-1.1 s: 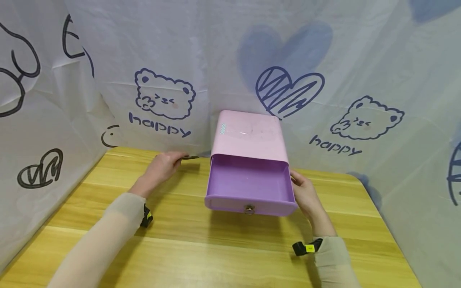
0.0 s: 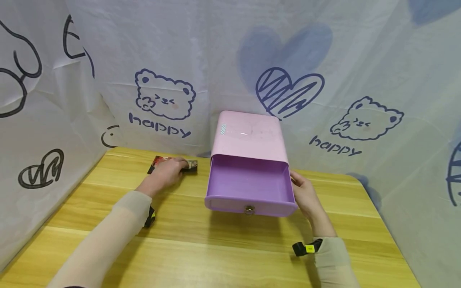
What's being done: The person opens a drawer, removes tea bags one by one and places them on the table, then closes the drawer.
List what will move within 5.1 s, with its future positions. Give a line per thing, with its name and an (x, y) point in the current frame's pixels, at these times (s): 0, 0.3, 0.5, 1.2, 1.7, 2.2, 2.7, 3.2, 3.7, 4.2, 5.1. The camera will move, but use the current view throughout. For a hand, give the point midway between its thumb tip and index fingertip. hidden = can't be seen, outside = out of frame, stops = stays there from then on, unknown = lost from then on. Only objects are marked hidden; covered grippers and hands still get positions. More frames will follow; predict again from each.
left hand: (186, 167) (185, 170) (185, 172) (185, 167) (183, 155) (199, 164) (226, 194) (247, 221) (253, 222) (253, 219) (248, 218)

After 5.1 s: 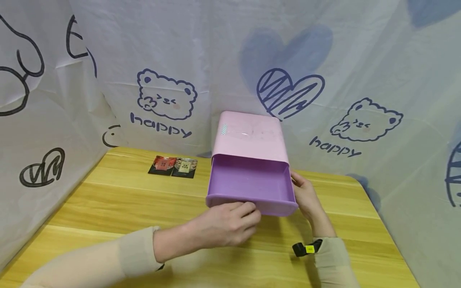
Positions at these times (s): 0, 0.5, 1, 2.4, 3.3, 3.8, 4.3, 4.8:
purple plastic drawer: (251, 187) (251, 185) (251, 182) (250, 168) stops
left hand: (249, 217) (249, 212) (249, 206) (247, 177) (248, 175) (247, 181) (248, 194) (246, 193)

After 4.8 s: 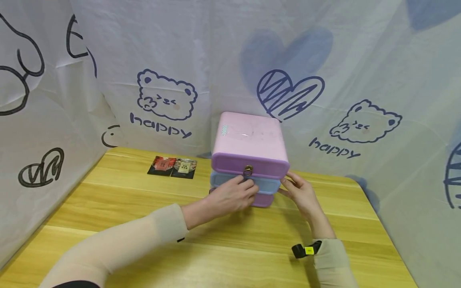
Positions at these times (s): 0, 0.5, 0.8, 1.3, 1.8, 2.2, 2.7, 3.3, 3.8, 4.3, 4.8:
blue plastic drawer: (249, 184) (249, 184) (249, 184) (247, 184) (247, 186) (246, 189) (245, 191) (245, 195) (246, 199) (246, 204) (245, 205)
left hand: (246, 193) (244, 191) (244, 190) (244, 191) (245, 193) (244, 197) (243, 204) (245, 211) (246, 221) (246, 233) (247, 239)

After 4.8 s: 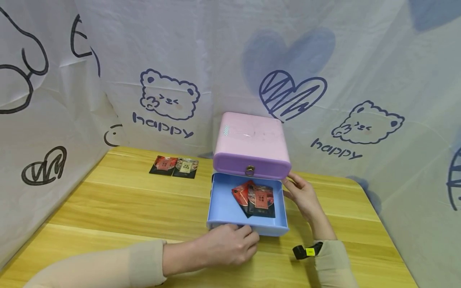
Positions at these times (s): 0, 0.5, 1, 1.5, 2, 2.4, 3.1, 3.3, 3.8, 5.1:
pink and black tea bag: (261, 201) (261, 201) (261, 201) (261, 201) (261, 201) (263, 199) (262, 198) (262, 198) (259, 198) (245, 192)
red and black tea bag: (243, 197) (243, 197) (243, 197) hidden hidden hidden hidden hidden (254, 208) (253, 202)
left hand: (249, 239) (249, 243) (256, 230) (259, 204) (257, 206) (258, 207) (255, 205) (255, 204) (255, 196) (244, 191)

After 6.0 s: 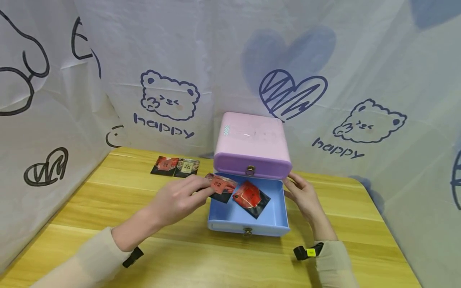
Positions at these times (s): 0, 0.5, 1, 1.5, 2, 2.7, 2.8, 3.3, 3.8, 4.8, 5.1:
pink and black tea bag: (220, 187) (191, 181) (171, 182) (161, 185) (159, 185) (158, 188) (158, 188) (158, 187) stops
left hand: (211, 189) (184, 182) (167, 183) (159, 185) (155, 185) (154, 189) (154, 189) (158, 193) (159, 191) (170, 177) (185, 177)

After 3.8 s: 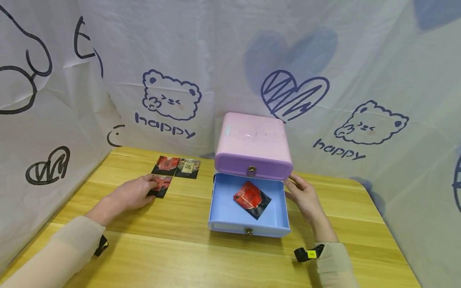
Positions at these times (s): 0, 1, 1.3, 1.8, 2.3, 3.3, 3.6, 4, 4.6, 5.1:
left hand: (159, 191) (171, 177) (186, 177) (214, 183) (239, 195) (250, 205) (250, 207) (249, 209) (248, 204) (245, 200)

